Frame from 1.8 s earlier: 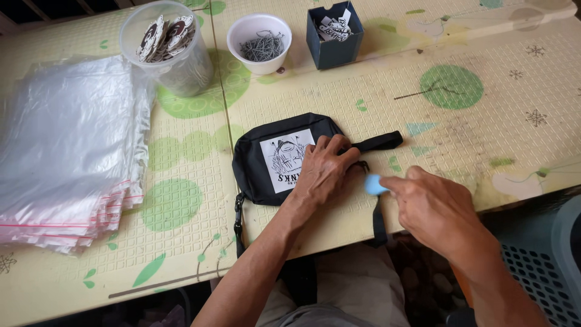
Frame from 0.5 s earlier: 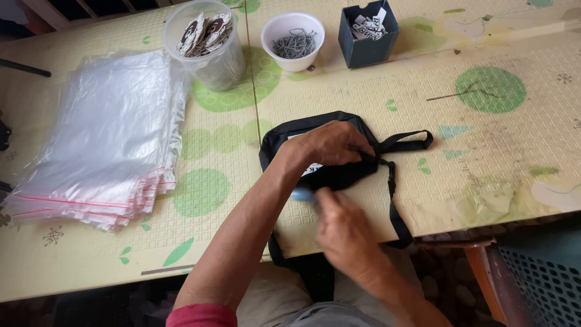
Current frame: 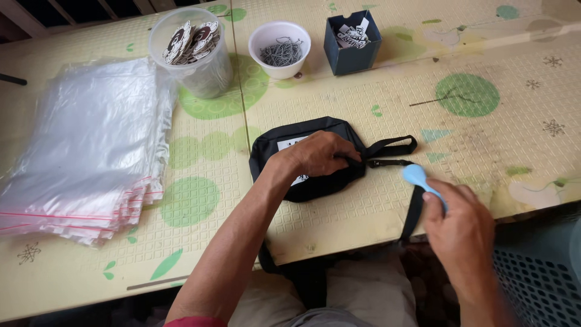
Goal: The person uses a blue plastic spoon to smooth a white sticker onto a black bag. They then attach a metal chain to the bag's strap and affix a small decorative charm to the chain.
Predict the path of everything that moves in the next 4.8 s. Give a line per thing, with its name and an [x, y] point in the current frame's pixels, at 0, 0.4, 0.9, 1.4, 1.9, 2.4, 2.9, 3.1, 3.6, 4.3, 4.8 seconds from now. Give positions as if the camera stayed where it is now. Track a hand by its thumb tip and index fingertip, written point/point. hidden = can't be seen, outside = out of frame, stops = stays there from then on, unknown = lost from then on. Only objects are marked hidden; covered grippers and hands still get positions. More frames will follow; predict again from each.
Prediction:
light blue spoon-shaped plastic brush: [427, 186] [324, 188] [437, 175] [373, 143] [389, 150] [410, 142] [378, 159] [383, 153] [369, 152] [384, 179] [462, 126]
left hand: [343, 164]/[360, 161] [343, 162]/[357, 159] [383, 160]/[362, 139] [339, 139]/[337, 140] [324, 133]/[325, 136] [381, 159]/[348, 146] [337, 154]/[341, 145] [334, 154]/[340, 144] [333, 154]/[338, 147] [333, 153]/[337, 147] [337, 203]/[332, 166]
right hand: [431, 196]/[430, 178] [337, 200]/[329, 187] [439, 183]/[436, 170] [381, 153]/[375, 144] [400, 161]/[390, 150] [422, 161]/[417, 137] [391, 170]/[382, 158] [392, 161]/[384, 150] [376, 162]/[370, 148] [400, 187]/[384, 178] [459, 154]/[462, 136]

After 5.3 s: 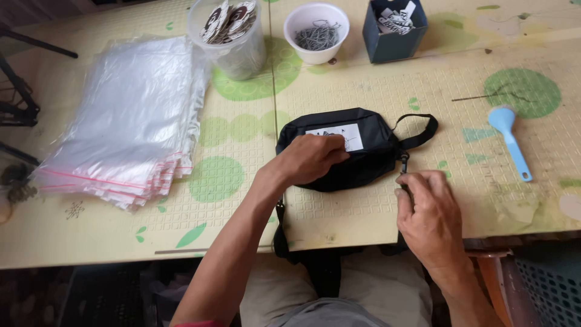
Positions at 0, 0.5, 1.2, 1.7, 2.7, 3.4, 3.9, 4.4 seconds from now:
left hand: [346, 154]/[330, 158] [345, 147]/[331, 149] [295, 155]/[287, 168] [298, 153]/[285, 169] [331, 181]/[317, 169] [342, 170]/[337, 169] [368, 176]/[351, 153] [354, 165]/[345, 156]
right hand: [400, 191]/[400, 183] [291, 184]/[293, 183] [287, 183]/[291, 180] [284, 178]/[291, 177] [383, 195]/[411, 196] [371, 167]/[378, 160] [380, 156]/[385, 130] [379, 159]/[386, 130]

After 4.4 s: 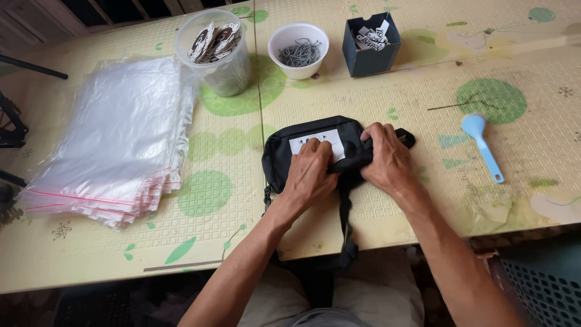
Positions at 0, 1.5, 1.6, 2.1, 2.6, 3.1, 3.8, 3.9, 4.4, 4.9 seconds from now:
left hand: [336, 174]/[327, 165] [328, 169]/[327, 159] [331, 171]/[331, 160] [332, 176]/[331, 160] [337, 173]/[333, 160] [340, 174]/[331, 157] [350, 177]/[331, 159] [349, 177]/[332, 162] [316, 190]/[317, 178] [315, 188]/[313, 186]
right hand: [361, 167]/[365, 139] [347, 174]/[365, 137] [359, 162]/[368, 137] [347, 174]/[364, 134] [346, 172]/[360, 141] [370, 162]/[369, 138] [369, 165]/[371, 135] [376, 169]/[387, 138] [336, 192]/[333, 192] [320, 194]/[330, 185]

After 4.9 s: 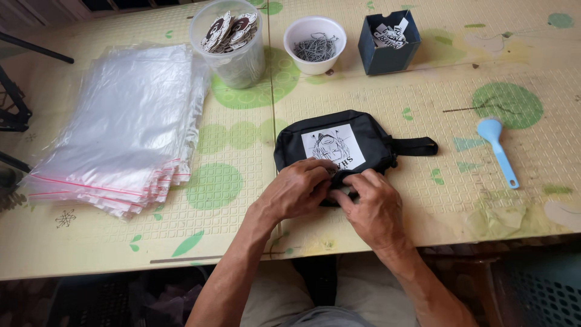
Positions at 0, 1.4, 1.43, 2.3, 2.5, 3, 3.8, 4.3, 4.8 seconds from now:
black pouch bag with white label and straps: [334, 153] [322, 148] stops
left hand: [330, 186]/[328, 184] [347, 175]/[345, 171] [347, 175]/[345, 171] [344, 169]/[341, 171] [345, 169]/[341, 170] [341, 177]/[340, 177] [339, 167]/[336, 132] [348, 161]/[342, 130] [341, 155]/[338, 126]
right hand: [333, 192]/[344, 184] [370, 168]/[370, 134] [372, 167]/[370, 133] [348, 179]/[356, 176] [353, 177]/[358, 176] [380, 171]/[390, 173] [323, 154]/[351, 125] [327, 46]/[326, 47] [318, 46]/[308, 38]

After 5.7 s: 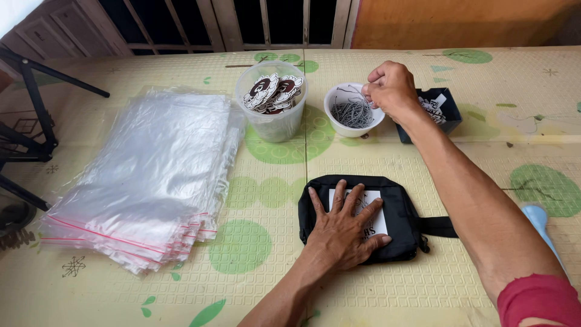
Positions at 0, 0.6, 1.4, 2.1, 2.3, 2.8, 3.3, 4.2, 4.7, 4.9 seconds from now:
thin grey tag string: [363, 93] [368, 113] [377, 145] [375, 198] [374, 200] [376, 205] [367, 203] [363, 207] [360, 207] [361, 202]
left hand: [389, 237]/[381, 201] [388, 234]/[380, 198] [357, 195]/[355, 179] [373, 205]/[374, 195] [375, 206]/[373, 195] [380, 212]/[377, 200] [365, 198]/[363, 192] [367, 204]/[356, 194] [358, 201]/[348, 190] [360, 200]/[349, 189]
right hand: [362, 90]/[368, 84] [349, 111]/[345, 102] [369, 143]/[378, 131] [370, 203]/[381, 192] [373, 202]/[386, 191] [374, 200]/[390, 189] [371, 200]/[369, 200] [363, 213]/[364, 207] [362, 210]/[362, 206] [368, 198]/[365, 197]

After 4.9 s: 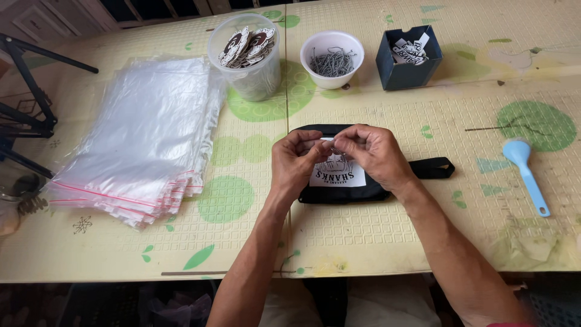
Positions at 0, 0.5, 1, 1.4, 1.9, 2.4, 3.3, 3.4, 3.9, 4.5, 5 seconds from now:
thin grey tag string: [331, 145] [332, 146] [332, 147] [331, 142] [329, 142] [333, 143] [408, 170] [407, 184] [400, 190] [394, 199] [389, 198]
left hand: [330, 143]/[322, 136] [329, 141]/[320, 135] [331, 142]/[322, 135] [328, 138]/[320, 134] [327, 136]/[319, 134] [333, 142]/[324, 131] [369, 191]/[375, 191] [378, 199]/[381, 200] [388, 201]/[387, 203] [383, 200]/[378, 192] [379, 195]/[373, 190]
right hand: [335, 140]/[334, 140] [333, 147]/[337, 138] [336, 147]/[334, 142] [335, 142]/[332, 135] [333, 140]/[329, 143] [337, 141]/[335, 143] [414, 168]/[415, 170] [411, 185]/[412, 185] [402, 189]/[402, 192] [400, 197]/[400, 203] [396, 197]/[397, 202]

